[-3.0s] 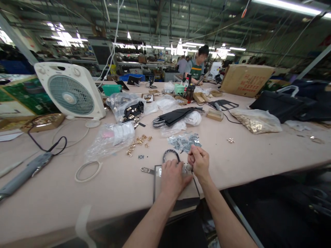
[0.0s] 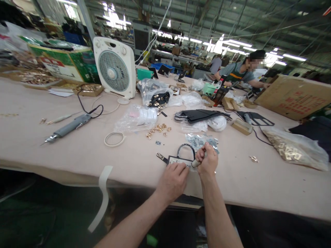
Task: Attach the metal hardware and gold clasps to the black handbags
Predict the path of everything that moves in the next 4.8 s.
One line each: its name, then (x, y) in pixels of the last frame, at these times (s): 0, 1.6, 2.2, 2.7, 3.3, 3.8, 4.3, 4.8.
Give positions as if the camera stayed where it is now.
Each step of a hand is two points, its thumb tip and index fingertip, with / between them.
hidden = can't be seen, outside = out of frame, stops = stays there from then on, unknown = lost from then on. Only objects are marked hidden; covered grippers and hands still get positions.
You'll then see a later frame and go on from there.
hand tool with taped grey handle: (198, 160) (232, 171) (205, 160) (196, 158) (195, 157) (198, 157) (198, 162) (203, 165)
left hand: (187, 176)/(190, 170) (186, 169)/(189, 170) (190, 173)/(192, 170) (189, 169)/(190, 169) (188, 168)/(188, 169) (187, 168)/(188, 169) (186, 168)/(187, 168) (193, 174)/(189, 163)
right hand: (207, 142)/(204, 150) (229, 162)/(222, 169) (213, 140)/(208, 147) (201, 139)/(197, 145) (200, 140)/(196, 147) (201, 142)/(196, 150) (193, 153)/(190, 160) (213, 148)/(206, 153)

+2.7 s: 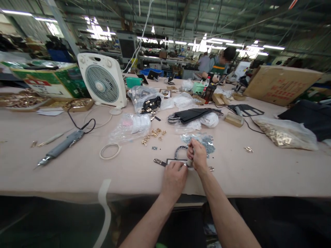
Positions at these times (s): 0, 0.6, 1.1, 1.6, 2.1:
hand tool with taped grey handle: (190, 158) (189, 158) (192, 157) (192, 162) (197, 164)
left hand: (186, 170)/(187, 170) (185, 169)/(186, 170) (184, 169)/(185, 170) (183, 169)/(184, 170) (191, 175)/(186, 164)
right hand: (193, 139)/(191, 146) (192, 140)/(190, 148) (193, 142)/(190, 150) (187, 154)/(186, 162) (204, 146)/(199, 152)

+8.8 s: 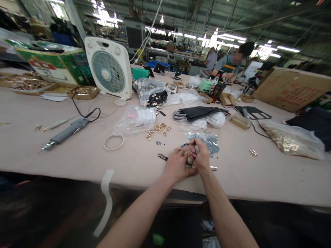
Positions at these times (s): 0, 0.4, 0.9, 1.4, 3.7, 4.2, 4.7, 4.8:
hand tool with taped grey handle: (192, 156) (191, 156) (193, 161) (211, 169) hidden hidden (226, 173) (227, 173)
black-trimmed handbag with metal plate: (187, 178) (185, 177) (186, 177) (189, 179) hidden hidden (194, 171) (192, 178)
right hand: (196, 139)/(191, 144) (190, 143)/(187, 150) (193, 157)/(190, 165) (226, 157)/(217, 164) unknown

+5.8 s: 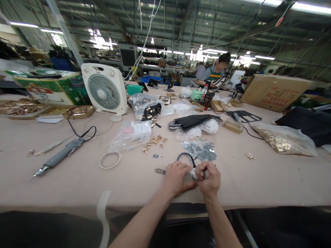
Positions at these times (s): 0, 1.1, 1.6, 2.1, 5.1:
hand tool with taped grey handle: (201, 174) (200, 174) (194, 174) (191, 170) (188, 170)
left hand: (198, 185)/(195, 169) (196, 184)/(193, 168) (194, 182)/(193, 169) (194, 182)/(191, 171) (196, 184)/(188, 171)
right hand: (209, 163)/(202, 171) (209, 165)/(202, 172) (201, 168)/(195, 174) (196, 156)/(192, 165) (189, 153)/(189, 165)

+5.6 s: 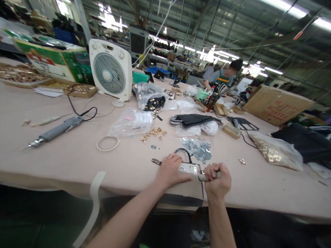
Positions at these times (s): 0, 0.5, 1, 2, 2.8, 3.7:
hand tool with taped grey handle: (208, 176) (222, 198) (193, 174) (171, 160) (174, 170) (167, 166)
left hand: (191, 181)/(185, 163) (163, 159)/(165, 153) (170, 167)/(172, 161) (168, 170)/(171, 162) (175, 182)/(173, 163) (174, 182)/(168, 168)
right hand: (221, 163)/(216, 172) (236, 188)/(234, 195) (207, 159)/(201, 167) (171, 144)/(169, 152) (183, 159)/(179, 168) (171, 149)/(170, 160)

